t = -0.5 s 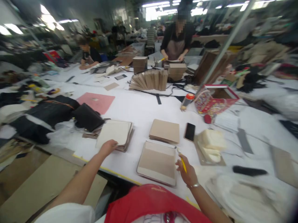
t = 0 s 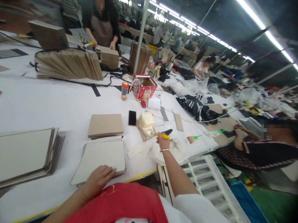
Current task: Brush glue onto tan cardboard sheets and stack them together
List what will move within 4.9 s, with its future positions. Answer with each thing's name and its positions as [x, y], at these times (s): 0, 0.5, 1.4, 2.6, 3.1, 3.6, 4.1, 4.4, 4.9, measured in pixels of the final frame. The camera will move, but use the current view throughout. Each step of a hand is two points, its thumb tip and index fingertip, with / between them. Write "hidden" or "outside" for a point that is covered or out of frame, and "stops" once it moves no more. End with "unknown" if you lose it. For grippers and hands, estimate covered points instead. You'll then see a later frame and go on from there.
yellow-handled glue brush: [162, 136] [154, 133] [145, 126] [128, 116] [138, 131] [129, 131] [133, 145] [129, 155] [126, 155]
off-white rounded panel: [101, 161] [103, 160] [108, 162] [108, 162] [108, 162] [108, 162] [108, 162] hidden hidden
tan cardboard sheet: [106, 125] [106, 125] [106, 125] [106, 125] [108, 123] [97, 116] [104, 138] [103, 156] [103, 156]
left hand: [109, 178]/[117, 172] [111, 176]/[115, 166] [110, 142]/[111, 134] [111, 137]/[113, 131] [109, 132]/[109, 132] [95, 128]/[93, 124] [74, 154]/[78, 155] [81, 166]/[81, 168] [82, 164]/[83, 165]
right hand: [159, 134]/[158, 135] [152, 134]/[151, 133] [141, 123]/[142, 126] [124, 116]/[125, 118] [134, 127]/[134, 128] [123, 130]/[126, 130] [126, 147]/[129, 145] [124, 155]/[126, 155] [122, 155]/[124, 154]

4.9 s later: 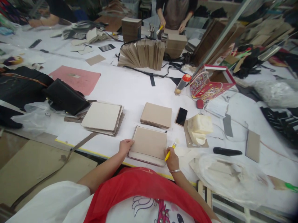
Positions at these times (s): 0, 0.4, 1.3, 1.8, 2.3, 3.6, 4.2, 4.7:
yellow-handled glue brush: [169, 153] [169, 152] [168, 152] [167, 152] [168, 150] [194, 166] [191, 172] [189, 157]
narrow white strip: hidden hidden hidden hidden hidden [183, 154] [183, 156] [163, 159]
left hand: [134, 141]/[134, 143] [134, 141]/[133, 143] [134, 141]/[133, 143] [134, 142]/[133, 143] [133, 141]/[132, 143] [146, 152]/[147, 147] [148, 153]/[149, 146] [171, 161]/[168, 160]
right hand: [166, 151]/[167, 151] [166, 151]/[166, 151] [165, 151]/[165, 150] [164, 151]/[165, 150] [165, 151]/[165, 150] [190, 163]/[189, 159] [188, 169]/[187, 166] [180, 154]/[183, 151]

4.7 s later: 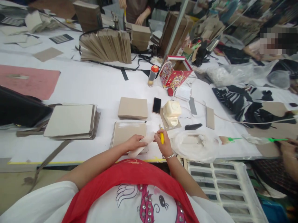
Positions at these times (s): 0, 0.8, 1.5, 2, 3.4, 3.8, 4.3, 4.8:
yellow-handled glue brush: [162, 136] [147, 124] [145, 124] [144, 127] [147, 132] [140, 126] [137, 124] [164, 131]
narrow white strip: [142, 144] [129, 124] [129, 123] [132, 123] [132, 125] [130, 123] stops
left hand: [149, 144]/[147, 145] [119, 125]/[117, 129] [119, 124]/[117, 127] [126, 130]/[128, 125] [123, 128]/[124, 123] [123, 127]/[126, 124] [124, 133]/[126, 129] [126, 133]/[127, 128]
right hand: [155, 136]/[157, 133] [142, 124]/[145, 122] [142, 124]/[143, 122] [142, 127]/[142, 124] [146, 133]/[144, 132] [138, 129]/[137, 127] [136, 127]/[135, 125] [165, 134]/[163, 131]

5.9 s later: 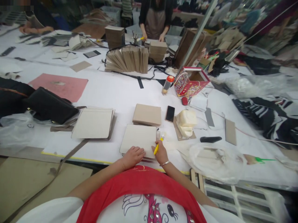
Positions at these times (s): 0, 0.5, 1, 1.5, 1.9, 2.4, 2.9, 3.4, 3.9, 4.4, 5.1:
yellow-handled glue brush: [158, 146] [161, 146] [149, 109] [158, 103] [161, 119] [177, 133] [168, 133] [162, 143] [160, 143] stops
off-white rounded panel: [139, 141] [142, 142] [143, 146] [143, 146] [143, 146] [143, 146] [143, 146] hidden hidden hidden hidden
tan cardboard sheet: [147, 114] [147, 114] [147, 114] [147, 114] [147, 114] [149, 111] [144, 118] [141, 139] stops
left hand: [142, 159]/[144, 154] [136, 159]/[139, 153] [151, 130]/[152, 122] [151, 128]/[151, 121] [151, 121]/[152, 117] [150, 116]/[150, 116] [142, 130]/[140, 126] [124, 143]/[124, 147] stops
right hand: [154, 146]/[155, 143] [157, 147]/[159, 143] [146, 108]/[145, 110] [156, 100]/[156, 104] [160, 120]/[159, 118] [173, 131]/[172, 127] [162, 131]/[165, 130] [157, 143]/[158, 143] stops

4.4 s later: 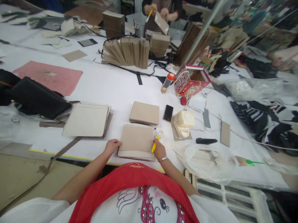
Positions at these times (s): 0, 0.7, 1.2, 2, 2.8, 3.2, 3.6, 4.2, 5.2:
yellow-handled glue brush: [156, 144] [155, 144] [156, 144] [140, 129] [174, 144] [176, 143] [179, 149] [155, 143] [155, 130]
narrow white strip: hidden hidden hidden hidden [166, 148] [166, 148] [172, 145] [145, 143] [140, 127]
left hand: [122, 142]/[120, 146] [122, 143]/[119, 146] [122, 143]/[119, 146] [136, 151]/[138, 146] [137, 153]/[139, 146] [100, 125]/[95, 122] [150, 140]/[148, 135] [143, 142]/[142, 144] [128, 127]/[126, 125]
right hand: [153, 144]/[153, 142] [154, 145]/[153, 142] [153, 145]/[154, 142] [135, 128]/[135, 129] [171, 145]/[170, 142] [174, 144]/[173, 141] [174, 147]/[175, 144] [150, 145]/[152, 142] [152, 130]/[153, 128]

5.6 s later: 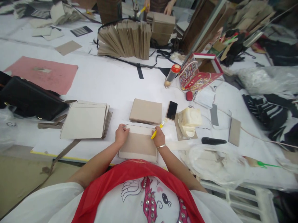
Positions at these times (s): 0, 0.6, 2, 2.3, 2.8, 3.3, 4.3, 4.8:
yellow-handled glue brush: [157, 131] [145, 135] [182, 151] [162, 142] [162, 146] [172, 150] [196, 147] [169, 127]
off-white rounded panel: [84, 121] [84, 121] [84, 121] [84, 121] [85, 122] [139, 147] [141, 144] [142, 145]
narrow white strip: [141, 130] [138, 132] [141, 138] [141, 138] [141, 138] hidden hidden hidden
left hand: [128, 129]/[126, 126] [135, 141]/[136, 133] [144, 142]/[146, 134] [154, 149]/[156, 139] [84, 143]/[88, 137] [144, 169]/[148, 166] [144, 166]/[147, 161] [149, 132]/[151, 124]
right hand: [154, 131]/[154, 129] [146, 138]/[143, 135] [181, 153]/[179, 148] [163, 145]/[161, 139] [159, 148]/[158, 142] [168, 149]/[171, 144] [194, 146]/[192, 142] unknown

